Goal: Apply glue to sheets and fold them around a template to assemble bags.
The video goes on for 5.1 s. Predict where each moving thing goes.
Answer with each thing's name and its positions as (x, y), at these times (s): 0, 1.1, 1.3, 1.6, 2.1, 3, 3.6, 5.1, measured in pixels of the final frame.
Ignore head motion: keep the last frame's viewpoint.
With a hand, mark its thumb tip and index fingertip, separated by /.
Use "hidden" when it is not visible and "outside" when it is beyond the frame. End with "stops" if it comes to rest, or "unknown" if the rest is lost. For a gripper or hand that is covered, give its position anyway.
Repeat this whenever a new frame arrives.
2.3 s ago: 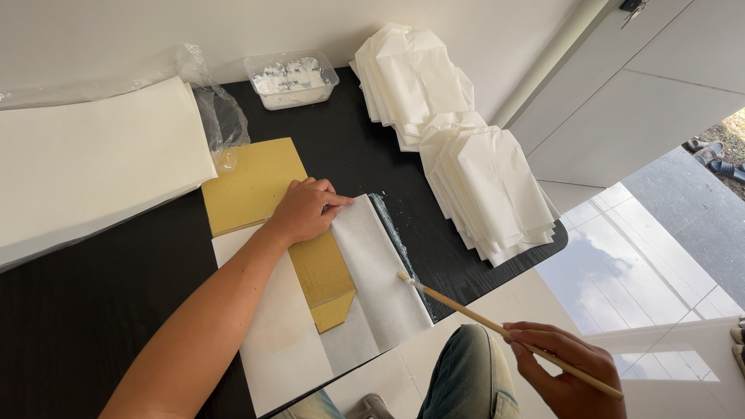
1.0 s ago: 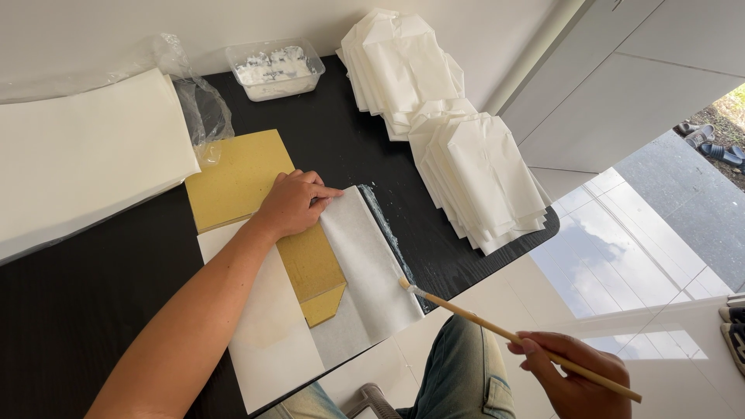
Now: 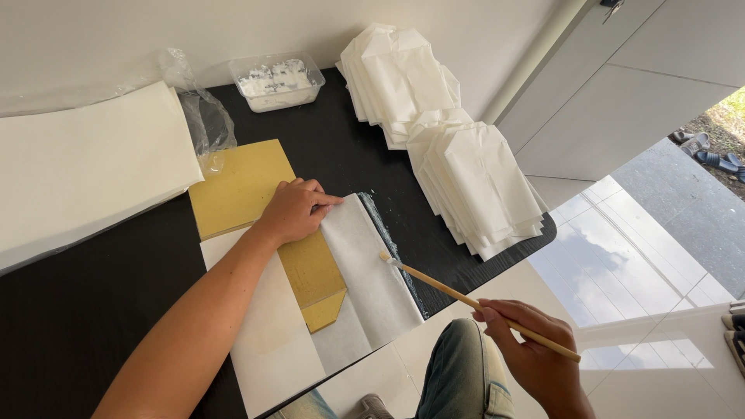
wooden glue brush: (480, 307) (565, 357) (481, 286) (437, 266) (496, 329) (472, 267) (426, 246) (572, 239)
right hand: (485, 314)/(479, 303) (576, 339)/(563, 348) (483, 294)/(479, 282) (440, 272)/(433, 265) (493, 328)/(485, 328) (476, 275)/(471, 266) (430, 250)/(423, 246) (570, 226)/(559, 230)

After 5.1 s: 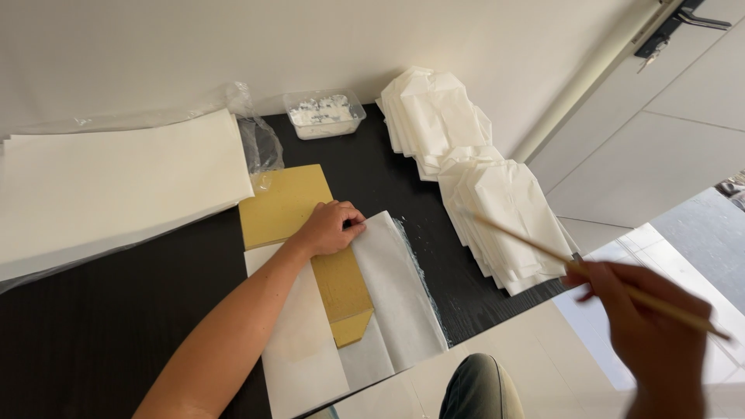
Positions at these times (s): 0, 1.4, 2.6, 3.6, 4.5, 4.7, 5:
wooden glue brush: (594, 274) (371, 125) stops
white paper sheet: (359, 320) (334, 316) (327, 319) stops
left hand: (364, 226)/(363, 230) (351, 207)/(367, 195) (308, 359)/(284, 263) (305, 367)/(310, 255) stops
right hand: (593, 261)/(581, 265) (411, 283)/(390, 270) (366, 265)/(347, 264) (337, 326)/(327, 305) (369, 385)/(363, 379) (368, 398)/(359, 376) (358, 413)/(347, 376)

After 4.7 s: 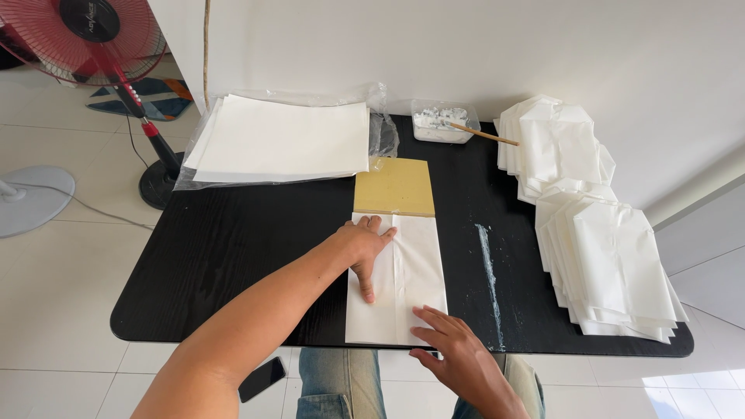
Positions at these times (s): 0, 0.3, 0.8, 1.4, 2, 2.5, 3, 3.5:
left hand: (371, 305)/(396, 226) (371, 306)/(397, 225) (370, 306)/(396, 228) (370, 308)/(395, 231) (373, 307)/(394, 228) (376, 308)/(379, 226) (371, 306)/(382, 224) (369, 305)/(405, 253)
right hand: (412, 355)/(410, 335) (401, 360)/(401, 329) (409, 336)/(405, 316) (415, 265)/(408, 248) (403, 255)/(395, 240) (399, 251)/(392, 233) (400, 367)/(393, 328) (423, 336)/(426, 302)

